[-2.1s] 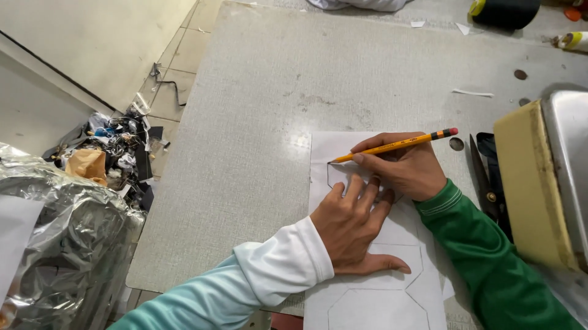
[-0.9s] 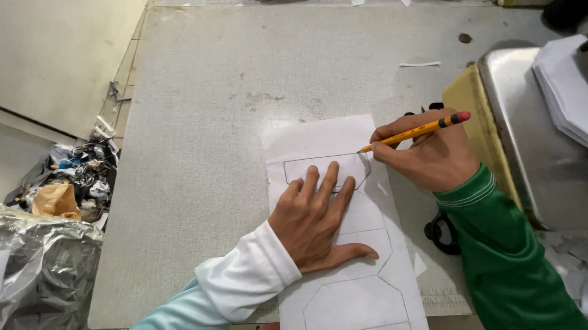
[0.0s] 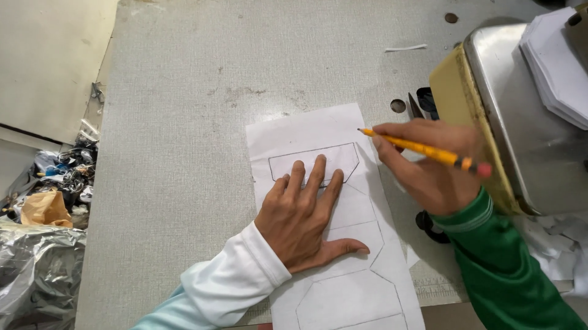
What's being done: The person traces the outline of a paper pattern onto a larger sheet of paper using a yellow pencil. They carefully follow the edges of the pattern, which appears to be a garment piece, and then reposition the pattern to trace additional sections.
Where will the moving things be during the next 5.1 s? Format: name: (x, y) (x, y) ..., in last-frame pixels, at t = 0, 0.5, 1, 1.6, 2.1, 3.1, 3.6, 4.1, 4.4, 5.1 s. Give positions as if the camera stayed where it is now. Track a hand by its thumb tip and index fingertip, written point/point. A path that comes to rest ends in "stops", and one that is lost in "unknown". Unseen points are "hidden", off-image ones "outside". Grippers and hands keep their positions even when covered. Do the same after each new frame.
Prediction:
yellow pencil: (423, 149) (410, 179) (412, 193) (414, 176) (415, 195) (417, 204) (391, 176) (389, 177) (390, 181) (413, 138)
left hand: (371, 254)/(337, 171) (372, 255)/(337, 171) (373, 259)/(337, 172) (372, 259)/(336, 171) (373, 260)/(335, 172) (373, 262)/(335, 173) (354, 205)/(340, 171) (330, 172)/(342, 168) (336, 176)/(346, 166) (340, 179)/(350, 171)
right hand: (373, 135)/(376, 128) (371, 161)/(372, 151) (372, 174)/(371, 164) (373, 160)/(371, 151) (373, 178)/(371, 167) (377, 187)/(375, 176) (357, 152)/(352, 152) (354, 162)/(347, 154) (353, 163)/(348, 155) (369, 157)/(375, 161)

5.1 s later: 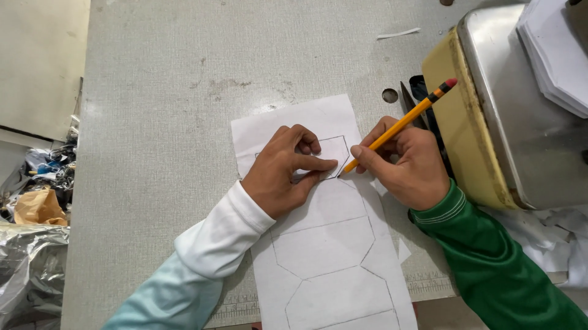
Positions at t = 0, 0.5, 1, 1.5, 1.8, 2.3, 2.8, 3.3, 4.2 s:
yellow pencil: (397, 128) (399, 123) (409, 110) (401, 109) (435, 109) (347, 166) (344, 167) (314, 173) (171, 153)
left hand: (324, 173)/(334, 164) (322, 172)/(334, 164) (322, 172)/(333, 164) (321, 170)/(334, 162) (321, 170)/(334, 162) (312, 167)/(311, 154) (275, 170)/(283, 158) (276, 169)/(278, 151) (236, 122)/(235, 126)
right hand: (353, 150)/(360, 154) (354, 145)/(360, 148) (362, 132)/(369, 135) (361, 130)/(367, 132) (372, 113)/(374, 99) (324, 160)/(326, 147) (324, 163)/(318, 149) (293, 172)/(286, 155) (297, 168)/(270, 169)

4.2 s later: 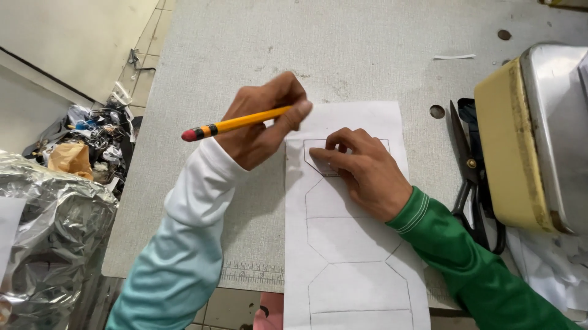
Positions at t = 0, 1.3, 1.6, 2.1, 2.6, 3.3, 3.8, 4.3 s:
yellow pencil: (244, 121) (269, 188) (270, 187) (271, 193) (272, 202) (266, 199) (256, 180) (262, 179)
left hand: (308, 104)/(305, 109) (301, 154)/(296, 152) (300, 149)/(296, 149) (299, 155)/(296, 155) (301, 164)/(299, 167) (304, 169)/(301, 171) (309, 176)/(313, 174) (312, 177)/(319, 174)

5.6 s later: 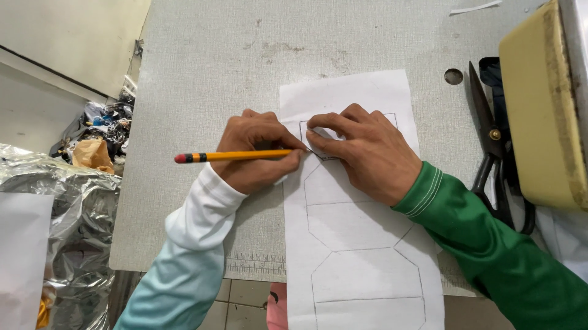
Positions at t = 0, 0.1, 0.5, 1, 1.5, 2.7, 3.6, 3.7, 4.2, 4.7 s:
yellow pencil: (242, 155) (235, 151) (230, 144) (265, 142) (269, 142) (296, 152) (279, 140) (277, 139) (277, 145) (280, 154)
small paper pattern piece: (338, 136) (338, 136) (338, 136) (341, 122) (383, 118) (358, 130) (346, 124) (345, 124) (346, 128) (352, 144)
large white sheet with traced outlines: (356, 206) (356, 206) (356, 206) (356, 206) (356, 206) (369, 232) (363, 236) stops
left hand: (301, 150)/(304, 151) (294, 147)/(296, 147) (287, 140)/(290, 138) (303, 132)/(302, 93) (310, 133)/(299, 94) (321, 141)/(327, 95) (300, 127)/(301, 84) (300, 126)/(299, 84) (304, 137)/(298, 88) (309, 150)/(305, 99)
right hand: (338, 147)/(305, 139) (338, 147)/(305, 137) (340, 147)/(307, 138) (334, 137)/(336, 118) (379, 145)/(357, 120) (371, 145)/(341, 145) (397, 149)/(386, 129) (396, 150)/(385, 131) (400, 154)/(382, 136) (401, 168)/(392, 153)

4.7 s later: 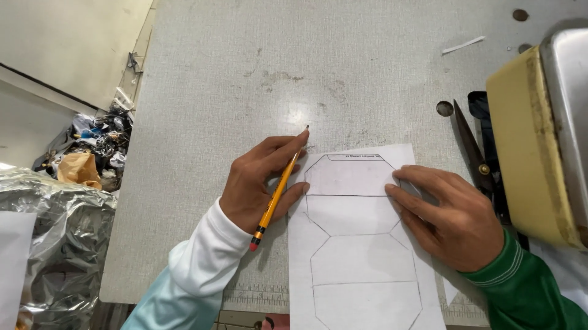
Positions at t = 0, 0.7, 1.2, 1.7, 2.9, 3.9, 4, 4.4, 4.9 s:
yellow pencil: (279, 188) (278, 186) (279, 185) (280, 187) (297, 205) (332, 168) (322, 172) (310, 209) (300, 212)
small paper pattern piece: (350, 176) (348, 170) (348, 173) (348, 173) (355, 167) (356, 174) (353, 166) (361, 164) (362, 174)
left hand: (308, 183)/(305, 136) (307, 178)/(304, 134) (310, 178)/(305, 135) (312, 184)/(306, 136) (308, 182)/(333, 153) (331, 178)/(343, 165) (338, 180)/(341, 164) (319, 183)/(346, 166) (317, 189)/(342, 174)
right hand: (398, 202)/(390, 188) (403, 199)/(385, 181) (402, 199)/(386, 183) (401, 200)/(386, 182) (402, 199)/(388, 176) (404, 208)/(388, 187) (407, 206)/(384, 179) (415, 176)/(398, 165) (407, 186)/(397, 176)

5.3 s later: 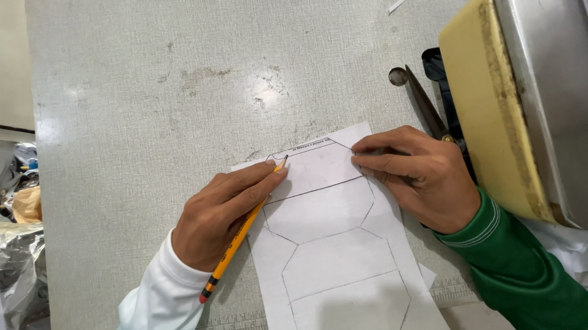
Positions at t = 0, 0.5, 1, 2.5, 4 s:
yellow pencil: (244, 228) (245, 226) (244, 228) (235, 198) (275, 174)
small paper pattern piece: (308, 171) (308, 168) (306, 167) (275, 127) (287, 123)
large white sheet with traced outlines: (342, 278) (342, 278) (342, 278) (315, 244) (329, 264)
left hand: (260, 194)/(281, 174) (263, 191)/(281, 172) (262, 193)/(279, 173) (234, 160)/(241, 143) (248, 169)/(230, 138)
right hand: (363, 168)/(353, 161) (365, 167)/(354, 162) (366, 166)/(351, 162) (343, 208)/(337, 180) (294, 139)/(307, 99)

